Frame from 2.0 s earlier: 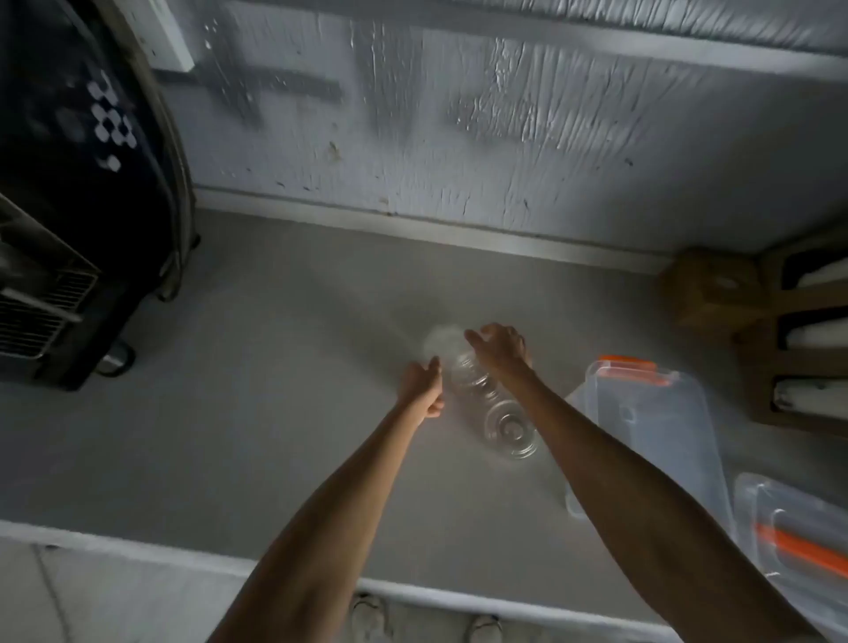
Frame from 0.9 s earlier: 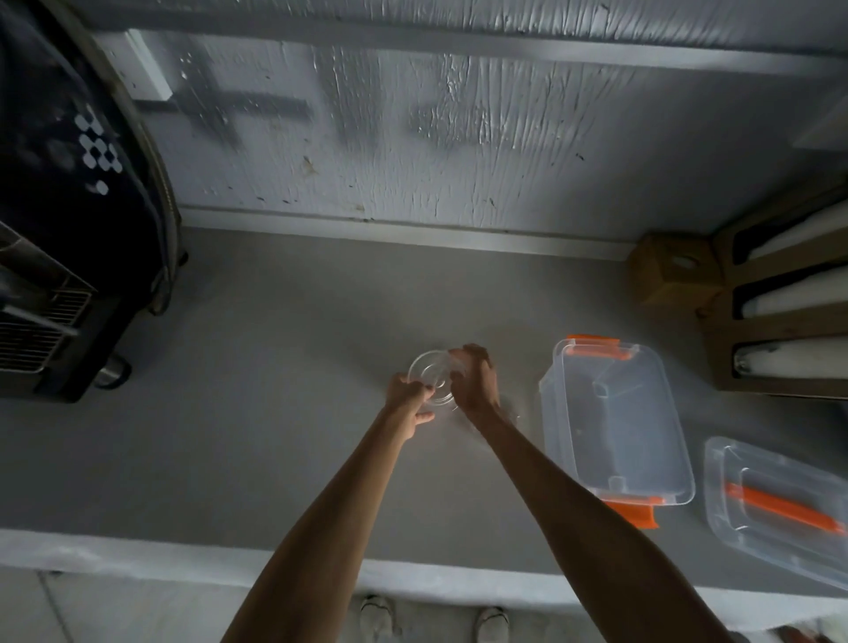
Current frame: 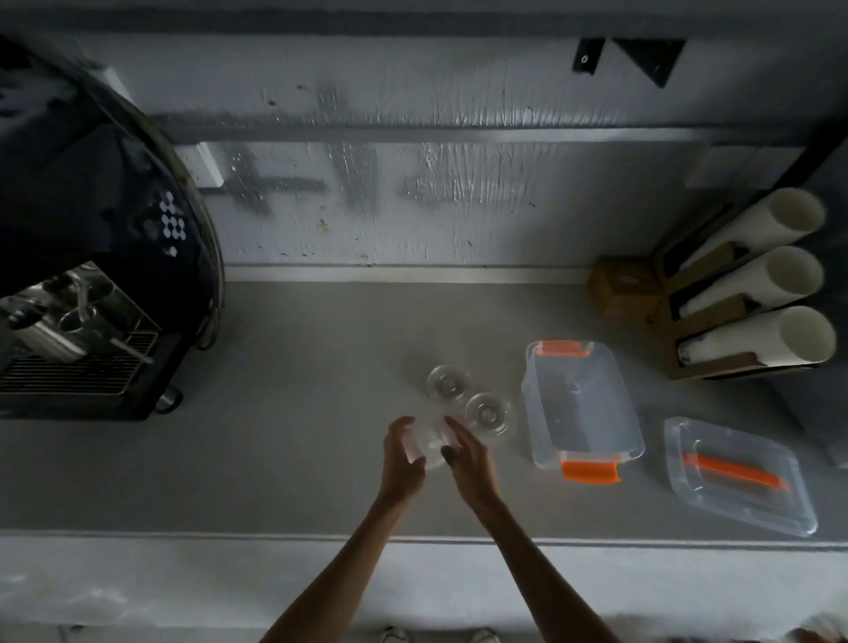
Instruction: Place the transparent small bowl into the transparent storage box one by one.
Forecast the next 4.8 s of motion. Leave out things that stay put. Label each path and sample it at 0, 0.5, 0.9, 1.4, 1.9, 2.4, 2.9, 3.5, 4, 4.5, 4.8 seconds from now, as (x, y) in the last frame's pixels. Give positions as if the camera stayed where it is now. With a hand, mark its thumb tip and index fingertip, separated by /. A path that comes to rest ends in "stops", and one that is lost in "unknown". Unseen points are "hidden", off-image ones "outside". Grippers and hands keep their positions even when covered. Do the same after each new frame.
small transparent bowl: (427, 441) (446, 464) (425, 478) (414, 490) (399, 458) (402, 455) (410, 448) (414, 492) (457, 480) (621, 425) (633, 423)
left hand: (424, 462)/(414, 429) (446, 457)/(427, 457) (422, 489)/(415, 452) (401, 496)/(402, 471) (402, 471)/(399, 447) (397, 446)/(411, 427) (390, 427)/(389, 406) (412, 496)/(405, 472) (444, 481)/(449, 462) (564, 413)/(536, 398) (551, 421)/(529, 394)
right hand: (445, 454)/(445, 421) (463, 465)/(459, 446) (441, 491)/(446, 454) (427, 508)/(433, 486) (479, 436)/(484, 417) (420, 457)/(407, 450) (426, 451)/(437, 413) (432, 501)/(428, 476) (468, 491)/(475, 473) (621, 442)/(633, 443) (635, 441)/(636, 440)

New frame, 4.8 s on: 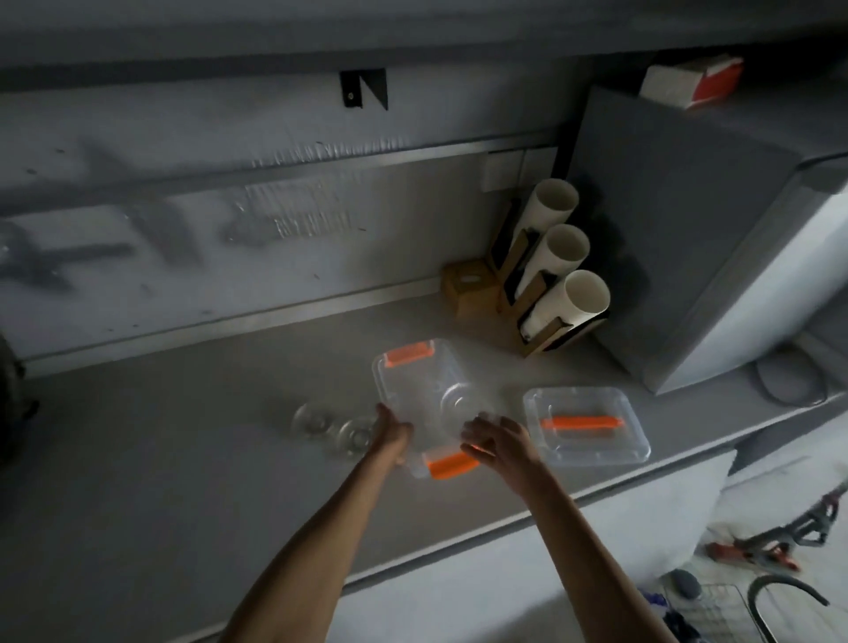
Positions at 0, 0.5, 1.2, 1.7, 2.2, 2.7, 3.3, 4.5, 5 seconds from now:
small transparent bowl: (465, 407) (384, 439) (312, 460) (303, 467) (267, 497) (265, 502) stops
clear storage box with orange buckles: (427, 406) (275, 526) (268, 490) (270, 480) (278, 485) (282, 486) (279, 485) (268, 488) (268, 488)
left hand: (404, 429)/(384, 408) (242, 567)/(232, 539) (277, 521)/(250, 543) (195, 537)/(194, 515) (212, 544)/(202, 543) (215, 543)/(201, 537) (214, 544)/(200, 541) (267, 414)/(269, 406) (369, 426)/(372, 422)
right hand: (470, 424)/(471, 422) (390, 462)/(382, 452) (300, 483)/(305, 472) (292, 481)/(295, 466) (252, 493)/(265, 490) (257, 497)/(283, 473) (250, 475)/(284, 487) (380, 425)/(379, 436) (365, 418)/(362, 414)

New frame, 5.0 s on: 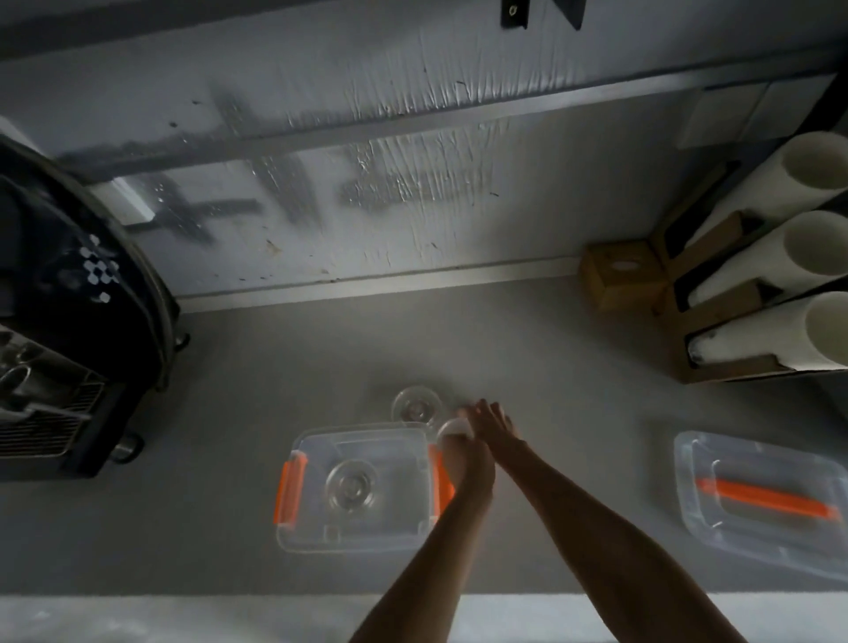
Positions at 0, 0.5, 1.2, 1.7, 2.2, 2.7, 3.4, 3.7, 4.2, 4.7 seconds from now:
small transparent bowl: (457, 435) (528, 495) (521, 518) (535, 526) (534, 535) (543, 538) (360, 474) (354, 478) (359, 488) (357, 486)
left hand: (475, 445)/(478, 437) (519, 502)/(481, 470) (503, 557)/(501, 499) (525, 532)/(522, 515) (517, 539)/(523, 530) (524, 548)/(524, 545) (307, 502)/(285, 452) (333, 536)/(283, 459) (337, 536)/(284, 456) (341, 535)/(283, 455)
right hand: (470, 425)/(467, 417) (540, 508)/(563, 487) (555, 571)/(545, 503) (555, 542)/(552, 516) (553, 550)/(551, 534) (567, 566)/(569, 547) (355, 495)/(374, 477) (349, 480)/(368, 475) (353, 479)/(380, 471) (354, 481)/(363, 484)

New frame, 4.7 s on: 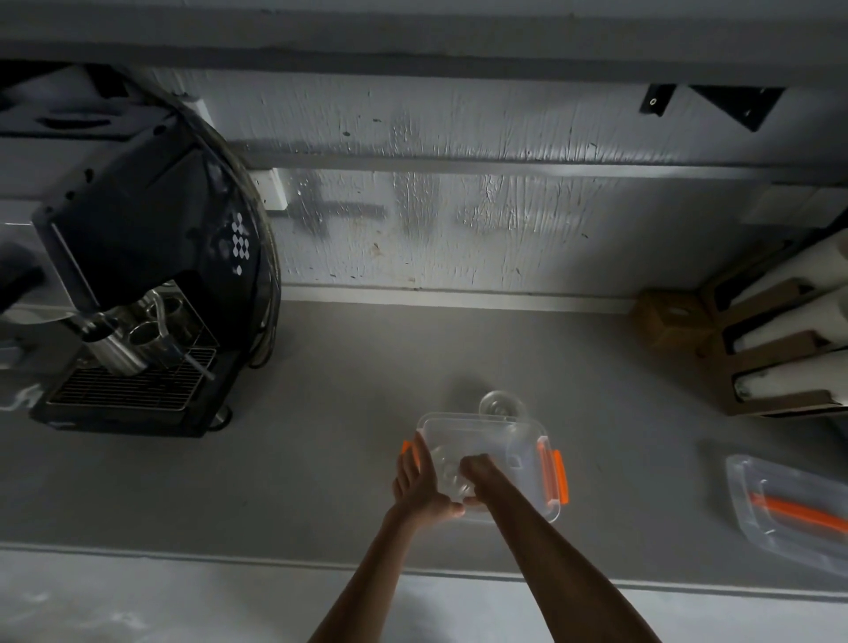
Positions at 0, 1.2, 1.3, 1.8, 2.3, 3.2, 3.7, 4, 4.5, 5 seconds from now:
small transparent bowl: (501, 410) (501, 410) (501, 410) (507, 413) (550, 398) (619, 538) (665, 549) (643, 558) (541, 528) (477, 463)
left hand: (469, 504)/(410, 430) (466, 433)/(429, 390) (467, 395)/(455, 378) (500, 407)/(492, 407) (545, 389)/(533, 377) (617, 546)/(607, 518) (669, 550)/(649, 541) (641, 554)/(630, 536) (532, 529)/(521, 507) (454, 492)/(409, 433)
right hand: (465, 463)/(465, 469) (517, 417)/(502, 408) (556, 407)/(544, 398) (530, 420)/(532, 422) (565, 404)/(566, 400) (650, 555)/(646, 527) (708, 565)/(710, 576) (683, 584)/(667, 570) (564, 550)/(558, 543) (490, 472)/(486, 474)

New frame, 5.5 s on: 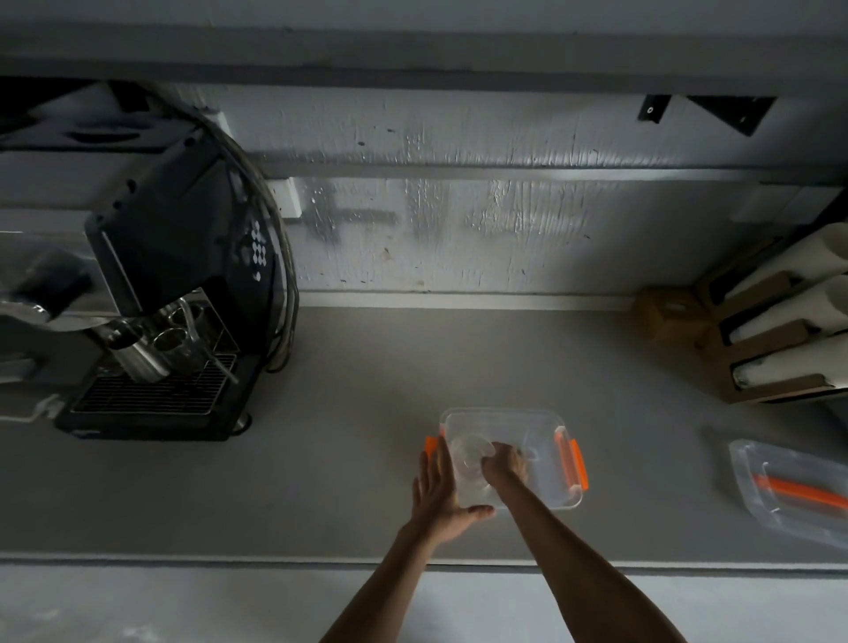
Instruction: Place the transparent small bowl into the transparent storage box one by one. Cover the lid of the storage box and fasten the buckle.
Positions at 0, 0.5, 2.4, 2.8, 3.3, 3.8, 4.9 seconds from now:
clear lid with orange handle: (796, 492) (796, 492) (796, 492) (796, 492) (796, 492) (784, 482) (593, 439)
left hand: (499, 510)/(438, 432) (499, 512)/(440, 431) (496, 513)/(440, 430) (594, 466)/(595, 459) (777, 505)/(761, 497) (774, 504)/(750, 478) (545, 403)/(534, 378)
right hand: (488, 450)/(495, 444) (484, 455)/(488, 461) (502, 436)/(513, 435) (707, 503)/(684, 489) outside outside (681, 414)/(669, 411)

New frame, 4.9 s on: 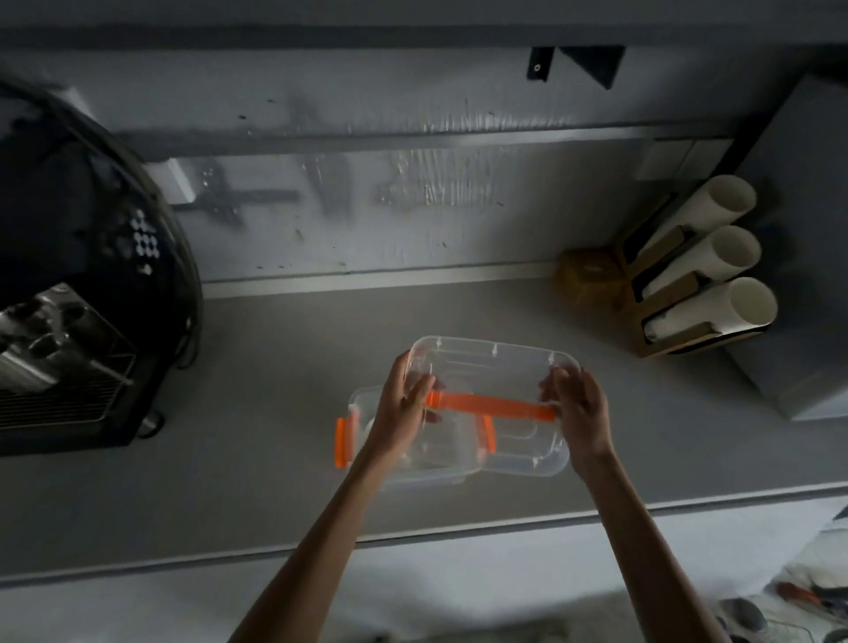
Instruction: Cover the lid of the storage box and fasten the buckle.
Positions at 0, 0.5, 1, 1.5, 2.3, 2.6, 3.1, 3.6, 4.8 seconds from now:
clear lid with orange handle: (492, 406) (398, 408) (403, 370) (423, 372) (405, 397) (417, 431) stops
left hand: (430, 376)/(422, 351) (337, 384)/(345, 389) (339, 381)/(340, 351) (323, 409)/(343, 361) (342, 410)/(328, 382) (355, 444)/(341, 419) (356, 434)/(348, 407) (364, 429)/(340, 387) (406, 470)/(385, 393)
right hand: (559, 373)/(549, 372) (420, 413)/(415, 382) (439, 375)/(448, 362) (477, 376)/(472, 374) (460, 375)/(470, 350) (473, 413)/(477, 389) (468, 409)/(472, 386) (470, 405)/(473, 382) (433, 455)/(434, 390)

